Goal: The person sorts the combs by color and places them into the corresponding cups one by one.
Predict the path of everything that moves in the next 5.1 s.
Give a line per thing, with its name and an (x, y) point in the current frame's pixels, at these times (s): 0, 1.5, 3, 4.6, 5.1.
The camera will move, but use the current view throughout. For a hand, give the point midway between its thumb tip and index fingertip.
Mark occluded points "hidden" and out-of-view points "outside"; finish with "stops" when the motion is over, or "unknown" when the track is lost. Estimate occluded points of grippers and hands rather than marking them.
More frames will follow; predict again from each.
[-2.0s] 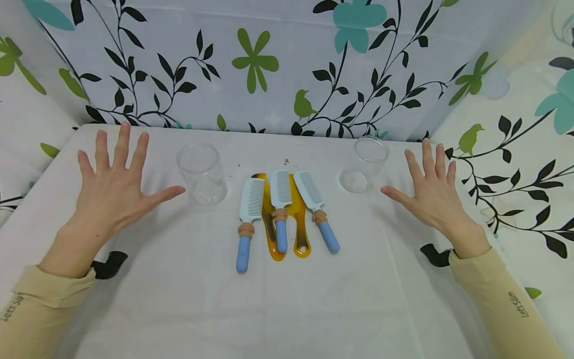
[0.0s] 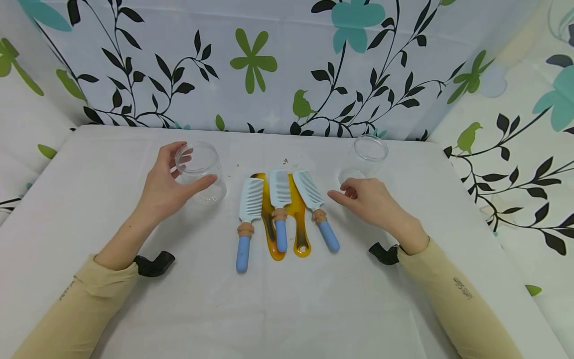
light blue comb with bear handle: (316, 206) (316, 206) (315, 207) (309, 201) (305, 196)
right hand: (330, 195) (311, 193) (310, 192) (308, 181) (307, 174)

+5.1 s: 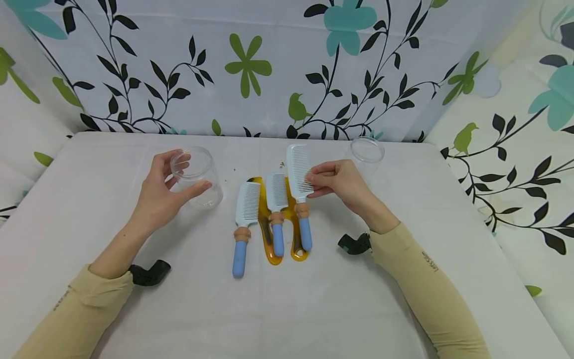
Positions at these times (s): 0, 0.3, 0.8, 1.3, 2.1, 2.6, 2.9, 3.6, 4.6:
light blue comb with bear handle: (300, 198) (296, 192) (285, 179) (278, 175) (259, 160) (248, 153) (242, 148) (225, 131) (222, 119)
right hand: (302, 176) (298, 170) (291, 159) (284, 153) (269, 141) (260, 135) (254, 130) (239, 116) (239, 110)

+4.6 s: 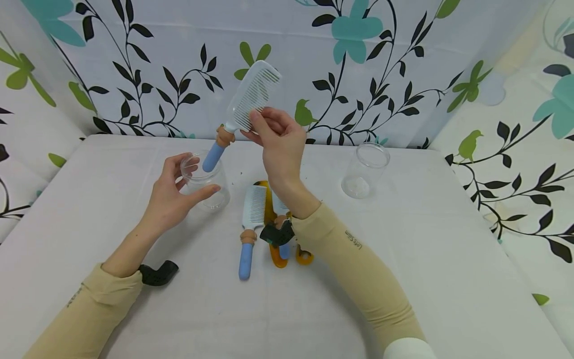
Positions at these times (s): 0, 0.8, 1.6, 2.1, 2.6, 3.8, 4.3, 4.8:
light blue comb with bear handle: (232, 123) (217, 143) (207, 155) (206, 154) (192, 167) stops
right hand: (249, 115) (227, 135) (212, 144) (210, 145) (217, 149) (252, 158) (265, 163) (273, 166)

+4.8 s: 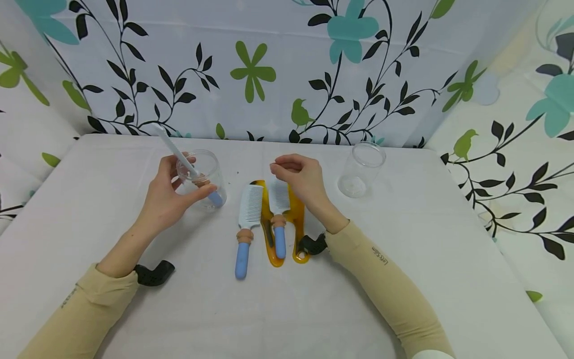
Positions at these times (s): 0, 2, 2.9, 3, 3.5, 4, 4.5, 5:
right hand: (269, 165) (282, 176) (283, 177) (283, 178) (277, 183) stops

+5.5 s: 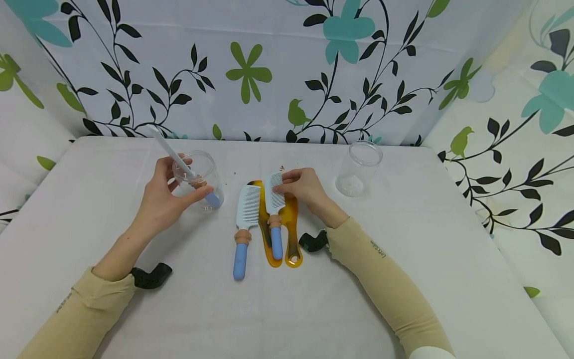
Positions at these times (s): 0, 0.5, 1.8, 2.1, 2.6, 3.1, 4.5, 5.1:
light blue comb with bear handle: (274, 211) (273, 212) (273, 210) (272, 208) (270, 202) (270, 200) (265, 186) (259, 182)
right hand: (273, 183) (273, 185) (272, 181) (272, 178) (272, 171) (271, 167) (272, 157) (264, 153)

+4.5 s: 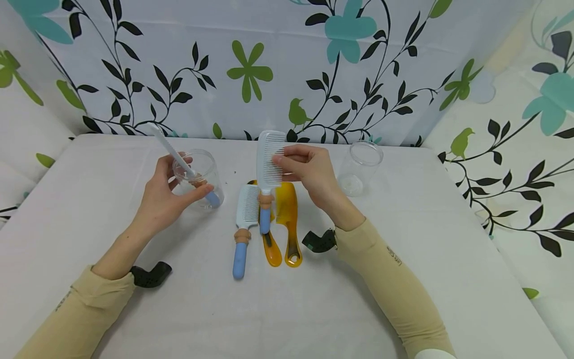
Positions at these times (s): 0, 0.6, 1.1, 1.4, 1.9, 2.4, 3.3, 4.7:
light blue comb with bear handle: (265, 185) (260, 181) (254, 174) (250, 172) (245, 165) (237, 150) (235, 123) (204, 129)
right hand: (273, 156) (265, 152) (259, 146) (256, 144) (252, 135) (247, 119) (252, 95) (210, 106)

